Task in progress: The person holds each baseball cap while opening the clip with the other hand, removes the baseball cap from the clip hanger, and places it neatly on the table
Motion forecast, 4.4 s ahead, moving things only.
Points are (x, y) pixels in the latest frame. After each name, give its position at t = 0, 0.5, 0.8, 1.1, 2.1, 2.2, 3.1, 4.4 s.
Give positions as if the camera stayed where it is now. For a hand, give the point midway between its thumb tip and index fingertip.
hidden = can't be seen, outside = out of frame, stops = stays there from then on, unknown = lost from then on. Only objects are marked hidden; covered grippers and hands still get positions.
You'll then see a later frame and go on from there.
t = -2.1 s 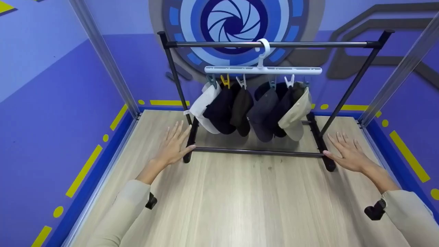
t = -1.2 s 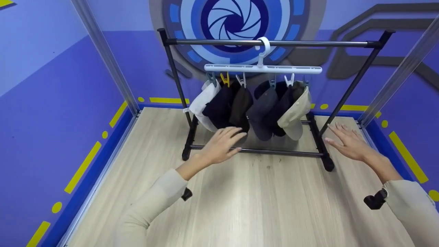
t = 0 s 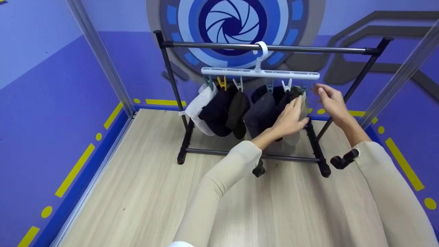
beige baseball cap: (299, 117) (298, 124) (295, 130) (296, 131) (300, 135) (300, 136) (298, 143) (257, 173)
left hand: (306, 109) (306, 110) (305, 111) (308, 113) (310, 119) (310, 120) (306, 127) (275, 149)
right hand: (318, 89) (307, 87) (308, 90) (307, 91) (310, 92) (310, 92) (311, 91) (319, 104)

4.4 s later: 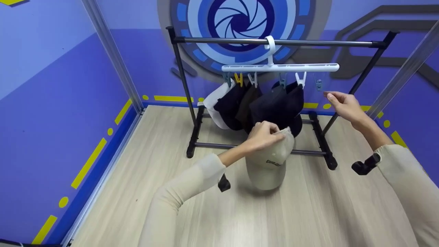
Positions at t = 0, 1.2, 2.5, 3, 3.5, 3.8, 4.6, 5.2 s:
beige baseball cap: (270, 159) (222, 169) (203, 165) stops
black cap with R logo: (293, 107) (293, 107) (293, 107) (293, 107) (293, 107) (293, 107) (298, 119) (292, 125)
left hand: (283, 140) (215, 151) (186, 146) (212, 136) (269, 118) (288, 108) (299, 101) (293, 106)
right hand: (327, 97) (324, 116) (325, 125) (322, 114) (318, 97) (320, 100) (322, 94) (306, 85)

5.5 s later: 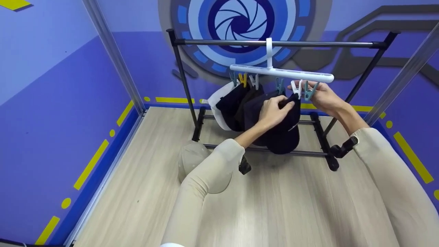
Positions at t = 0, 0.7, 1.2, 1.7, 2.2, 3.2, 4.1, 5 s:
black cap with R logo: (284, 128) (285, 131) (285, 143) (277, 149) (267, 156) (236, 168) (222, 168) (219, 172)
left hand: (294, 105) (295, 108) (299, 118) (287, 128) (274, 137) (234, 146) (207, 150) (210, 140)
right hand: (299, 87) (299, 87) (302, 87) (306, 92) (319, 106) (321, 126) (324, 135) (325, 140)

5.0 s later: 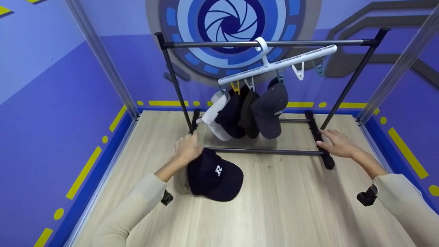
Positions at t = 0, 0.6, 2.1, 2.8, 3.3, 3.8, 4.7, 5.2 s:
dark gray Colorado cap: (270, 109) (270, 109) (270, 121) (268, 121) (266, 122) (268, 125) (267, 133) (262, 140)
left hand: (204, 143) (260, 114) (275, 102) (274, 103) (275, 102) (277, 102) (278, 111) (275, 121)
right hand: (320, 139) (318, 134) (298, 110) (288, 81) (279, 79) (280, 79) (280, 79) (285, 82)

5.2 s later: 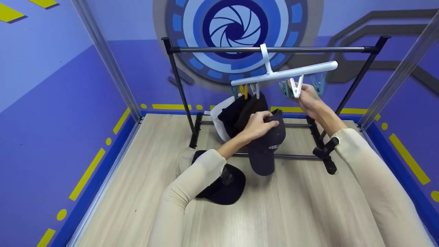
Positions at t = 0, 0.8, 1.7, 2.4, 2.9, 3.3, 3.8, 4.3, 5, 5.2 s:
dark gray Colorado cap: (266, 143) (256, 158) (244, 174) (237, 178) (233, 180) stops
brown baseball cap: (252, 109) (252, 109) (252, 109) (252, 109) (252, 109) (252, 109) (252, 109) (252, 109) (266, 120) (264, 120)
left hand: (278, 125) (267, 139) (242, 151) (222, 159) (212, 164) (209, 162) (241, 131) (256, 111) stops
right hand: (288, 86) (303, 110) (309, 127) (312, 133) (313, 137) (313, 138) (307, 135) (302, 133) (287, 123) (284, 117)

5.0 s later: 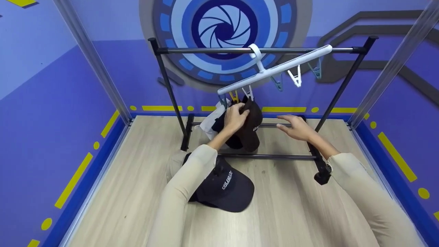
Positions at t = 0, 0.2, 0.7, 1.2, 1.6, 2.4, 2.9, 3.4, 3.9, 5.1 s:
brown baseball cap: (250, 126) (250, 127) (248, 132) (246, 134) (245, 134) (246, 136) (248, 144) (248, 152) (246, 154) (252, 175)
left hand: (251, 111) (250, 112) (250, 114) (248, 112) (248, 112) (250, 113) (255, 122) (256, 131) (251, 136) (262, 155)
right hand: (279, 124) (275, 117) (263, 99) (249, 94) (248, 95) (248, 93) (248, 94) (272, 109) (298, 115) (307, 129)

